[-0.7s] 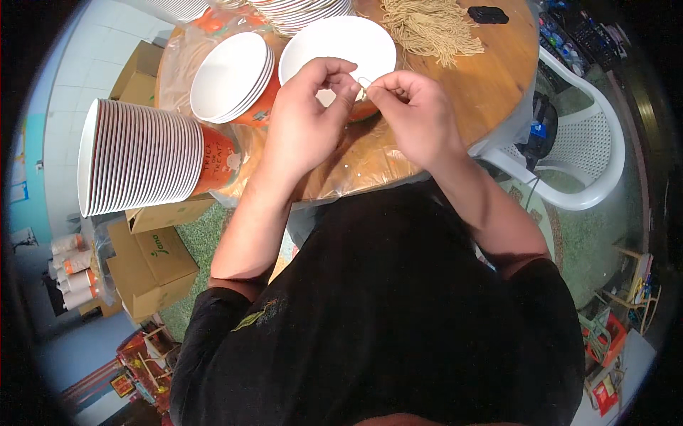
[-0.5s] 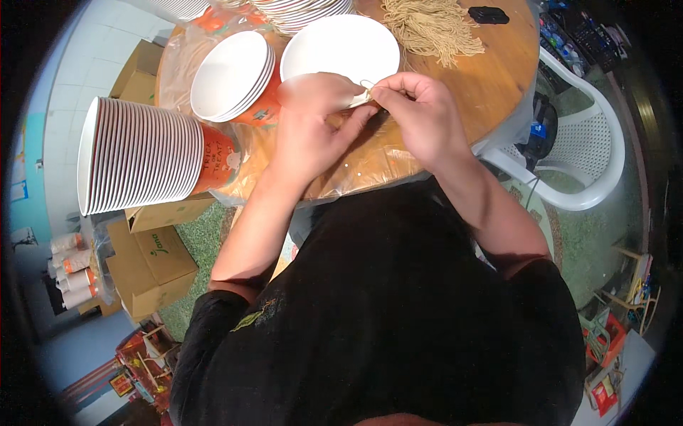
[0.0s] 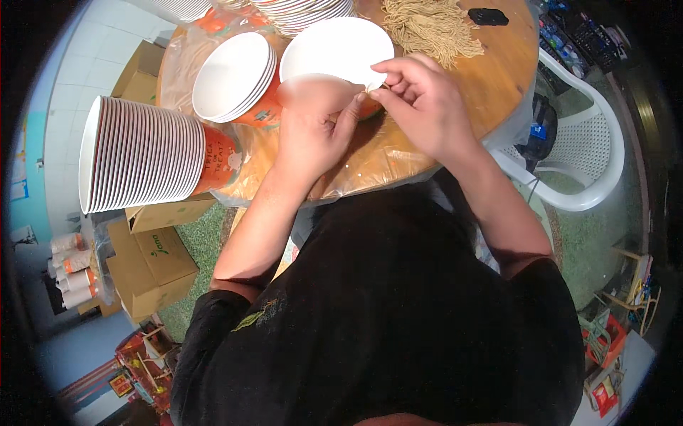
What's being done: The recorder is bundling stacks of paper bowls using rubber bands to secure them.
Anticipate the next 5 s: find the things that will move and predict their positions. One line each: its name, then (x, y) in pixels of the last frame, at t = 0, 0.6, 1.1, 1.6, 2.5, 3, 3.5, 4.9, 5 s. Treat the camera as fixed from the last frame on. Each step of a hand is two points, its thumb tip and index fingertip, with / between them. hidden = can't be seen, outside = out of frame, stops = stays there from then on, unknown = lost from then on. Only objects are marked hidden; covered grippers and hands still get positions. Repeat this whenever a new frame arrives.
left hand: (360, 98)/(359, 93) (360, 117)/(360, 110) (373, 90)/(360, 81) (362, 82)/(360, 82) (356, 76)/(362, 71) (359, 83)/(363, 77) stops
right hand: (382, 84)/(382, 77) (384, 73)/(386, 72) (379, 82)/(379, 77) (371, 113)/(371, 109) (373, 91)/(373, 93) (370, 86)/(369, 84) (375, 79)/(371, 85) (375, 85)/(383, 81) (376, 81)/(384, 80)

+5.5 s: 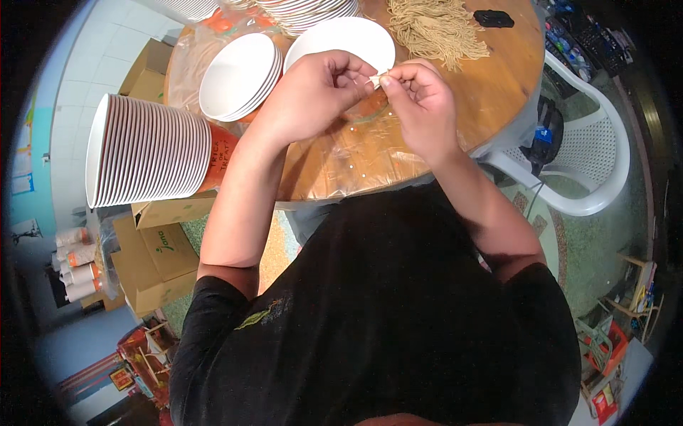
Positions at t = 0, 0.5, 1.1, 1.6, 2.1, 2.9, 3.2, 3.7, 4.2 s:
orange paper bucket with white interior: (341, 51) (344, 52) (343, 50) (342, 50) (340, 52) (343, 58) (337, 63) (347, 86) (351, 81)
piece of tan twine: (380, 77) (371, 84) (372, 80) (375, 82) (388, 99) (389, 124) (385, 114) (383, 93) (370, 64)
left hand: (369, 83)/(372, 77) (362, 74)/(365, 71) (360, 76)/(365, 64) (366, 83)/(373, 64) (361, 77)/(362, 66) (379, 109)/(370, 103) (352, 112)/(352, 102) (309, 126)/(304, 114) (319, 133)/(329, 116)
right hand: (382, 80)/(386, 80) (377, 87)/(383, 85) (379, 87)/(386, 84) (377, 87)/(383, 83) (398, 106)/(405, 104) (398, 130)/(402, 133) (406, 130)/(406, 109) (458, 74)/(461, 79) (450, 47)/(437, 56)

